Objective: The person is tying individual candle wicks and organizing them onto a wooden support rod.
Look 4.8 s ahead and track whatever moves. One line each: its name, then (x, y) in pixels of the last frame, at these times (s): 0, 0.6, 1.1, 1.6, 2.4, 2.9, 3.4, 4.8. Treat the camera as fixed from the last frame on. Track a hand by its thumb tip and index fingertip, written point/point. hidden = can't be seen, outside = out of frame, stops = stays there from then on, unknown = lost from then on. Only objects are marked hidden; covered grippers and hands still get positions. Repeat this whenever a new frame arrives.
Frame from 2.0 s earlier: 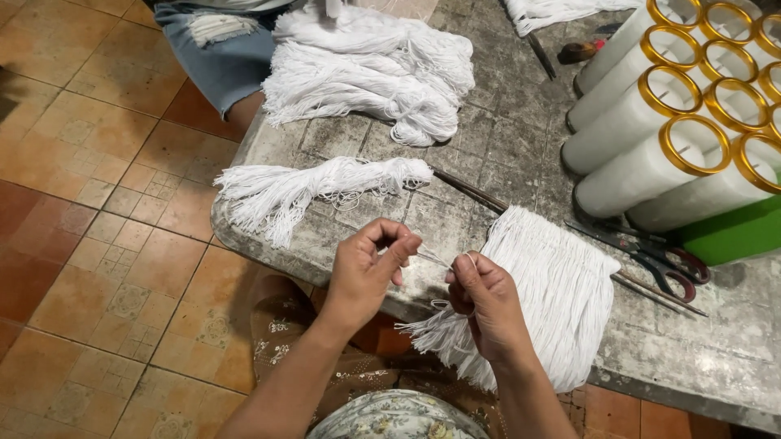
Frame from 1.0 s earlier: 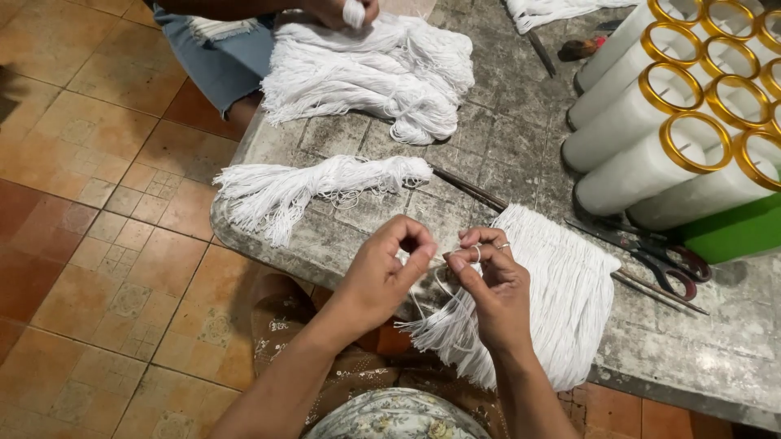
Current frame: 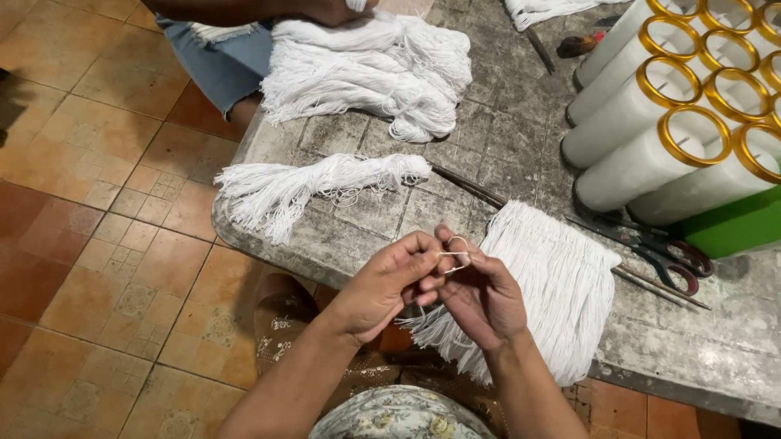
small bunch of white wick strands: (454, 257) (439, 248) (458, 245) (446, 251) (431, 229) (429, 230) hidden (395, 232)
left hand: (435, 255)/(437, 259) (427, 233)/(437, 220) (434, 245)/(423, 229) (415, 275)/(418, 286) (387, 204)/(388, 181) (384, 205)/(390, 187) (389, 189)/(389, 163) (371, 236)/(366, 232)
right hand: (474, 251)/(465, 255) (476, 243)/(454, 255) (510, 219)/(462, 199) (504, 226)/(478, 215) (422, 208)/(424, 197) (420, 215)/(426, 206) (624, 344)/(622, 316) (399, 239)/(402, 222)

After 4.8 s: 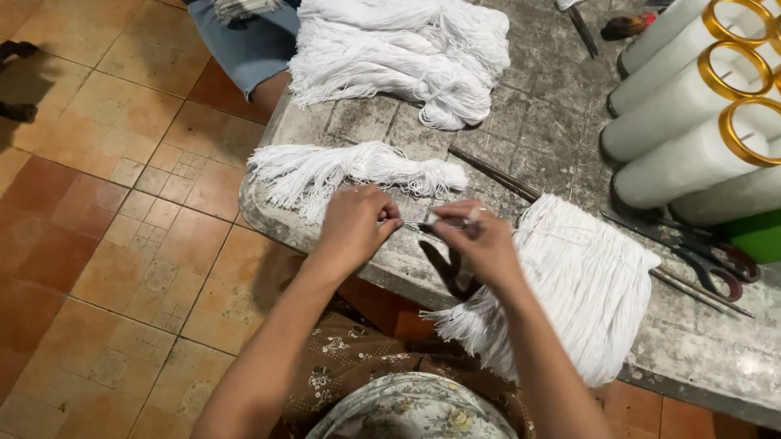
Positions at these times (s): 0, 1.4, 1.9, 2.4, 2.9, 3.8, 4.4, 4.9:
small bunch of white wick strands: (422, 227) (477, 220) (482, 227) (442, 236) (465, 267) (478, 252) (482, 255) (461, 269)
left hand: (397, 229)/(392, 225) (439, 231)/(451, 213) (382, 220)/(375, 219) (418, 249)/(422, 248) (451, 264)/(457, 250) (467, 249)/(460, 251) (473, 258)/(472, 255) (436, 232)/(436, 233)
right hand: (427, 236)/(431, 217) (441, 226)/(442, 210) (554, 224)/(568, 213) (436, 238)/(440, 232) (481, 269)/(486, 250) (482, 254)/(479, 259) (492, 240)/(479, 252) (486, 245)/(475, 265)

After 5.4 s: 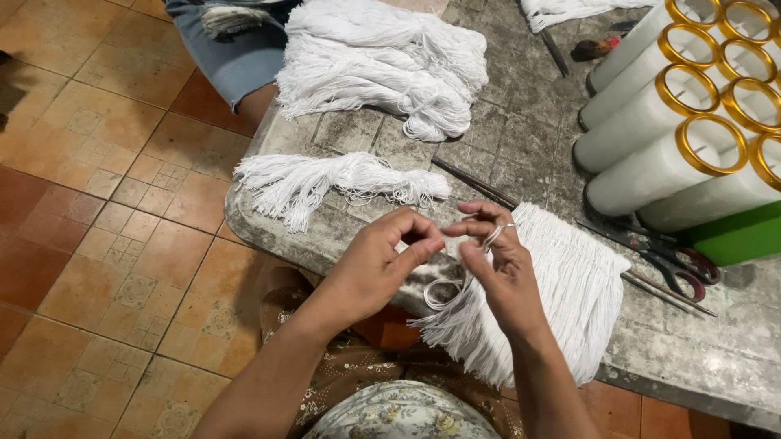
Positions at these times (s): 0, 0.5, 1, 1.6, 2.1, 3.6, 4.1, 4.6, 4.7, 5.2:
small bunch of white wick strands: (464, 259) (458, 259) (485, 237) (470, 244) (436, 204) (456, 237) (401, 235) (399, 235) (399, 234) (420, 236)
left hand: (438, 243)/(438, 251) (448, 243)/(439, 236) (465, 250)/(460, 247) (415, 248)/(427, 237) (393, 196)/(401, 190) (345, 225)/(349, 218) (368, 248)/(361, 249) (344, 234)/(336, 236) (346, 236)/(337, 237) (416, 239)/(424, 188)
right hand: (459, 244)/(444, 229) (448, 255)/(451, 264) (525, 220)/(476, 183) (567, 205)/(551, 192) (424, 203)/(425, 192) (537, 212)/(552, 225) (392, 246)/(395, 236) (392, 245)/(399, 243) stops

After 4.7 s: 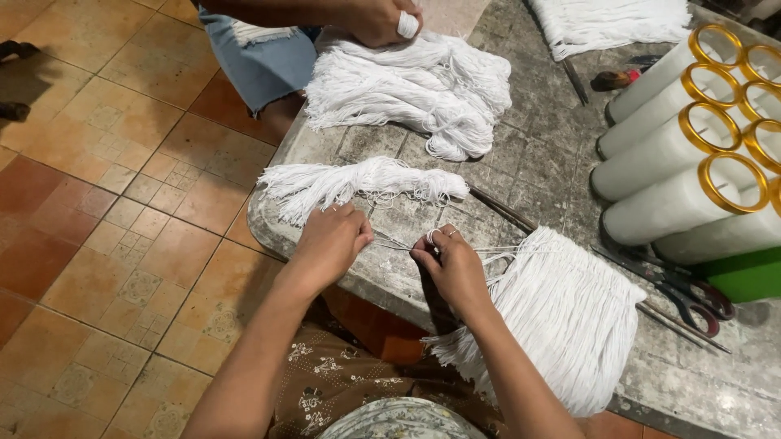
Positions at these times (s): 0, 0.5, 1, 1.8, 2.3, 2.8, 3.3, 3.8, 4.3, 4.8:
small bunch of white wick strands: (421, 246) (453, 250) (493, 245) (489, 292) (507, 280) (498, 281) (488, 276) (479, 278) (478, 276) (485, 274)
left hand: (369, 244)/(360, 245) (455, 253)/(458, 203) (395, 230)/(399, 232) (474, 286)/(481, 276) (508, 349)/(501, 348) (487, 279)/(490, 274) (477, 270)/(477, 274) (461, 259)/(462, 264) (462, 253)/(467, 264) (474, 275)/(470, 282)
right hand: (413, 257)/(421, 254) (425, 261)/(435, 258) (571, 258)/(578, 253) (506, 293)/(509, 288) (504, 273)/(507, 271) (497, 287)/(498, 288) (498, 269)/(496, 283) (493, 276)/(492, 282) (478, 275)/(472, 277) (469, 284)/(473, 281)

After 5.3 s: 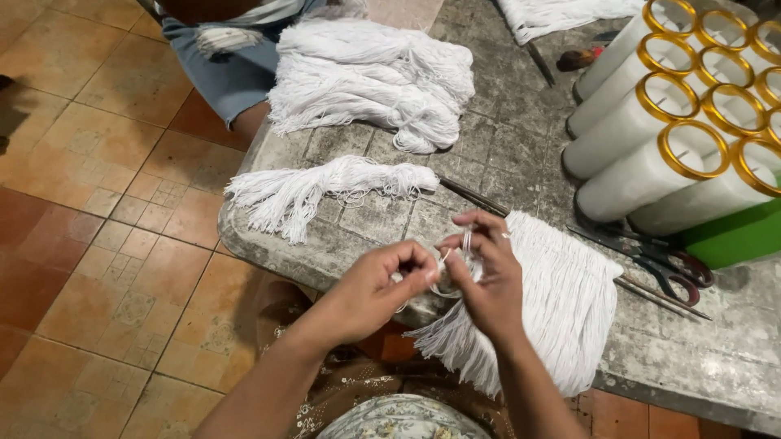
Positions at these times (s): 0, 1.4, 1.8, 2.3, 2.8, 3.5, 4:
small bunch of white wick strands: (448, 257) (490, 261) (427, 219) (428, 216) (534, 267) (471, 232) (466, 252)
left hand: (433, 278)/(434, 287) (399, 284)/(393, 304) (384, 185)/(392, 177) (387, 183)/(397, 172) (392, 189)/(404, 177) (406, 244)/(428, 222) (360, 244)/(366, 239)
right hand: (446, 252)/(445, 249) (621, 213)/(600, 217) (418, 197)/(422, 186) (411, 187)/(419, 187) (512, 299)/(513, 300) (511, 217)/(519, 216) (551, 227)/(557, 230)

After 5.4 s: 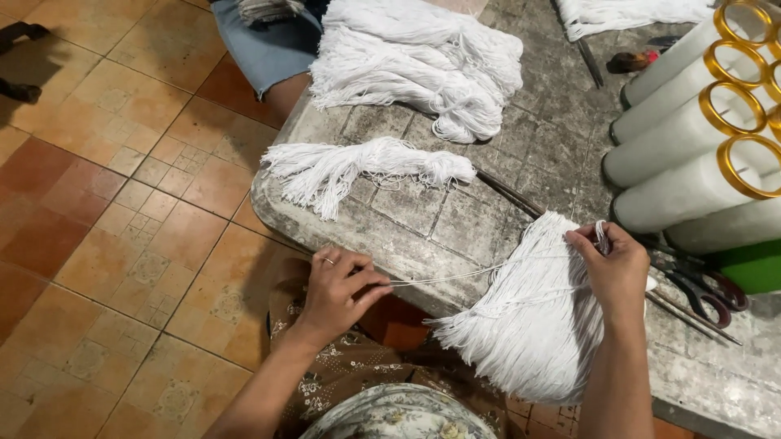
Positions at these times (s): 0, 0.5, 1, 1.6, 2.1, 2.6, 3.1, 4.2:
small bunch of white wick strands: (488, 271) (445, 271) (489, 246) (510, 238) (502, 246) (516, 248) (501, 241) (514, 223)
left hand: (391, 292)/(386, 279) (425, 274)/(413, 265) (463, 274)/(476, 240) (468, 237)/(468, 221) (491, 238)/(488, 241) (487, 274)/(497, 273) (413, 215)/(412, 211) (405, 206)/(416, 201)
right hand: (571, 233)/(577, 241) (431, 294)/(436, 286) (466, 255)/(473, 247) (511, 244)/(508, 246) (488, 248)/(488, 252) (543, 230)/(537, 224) (580, 231)/(580, 233) (635, 223)/(650, 206)

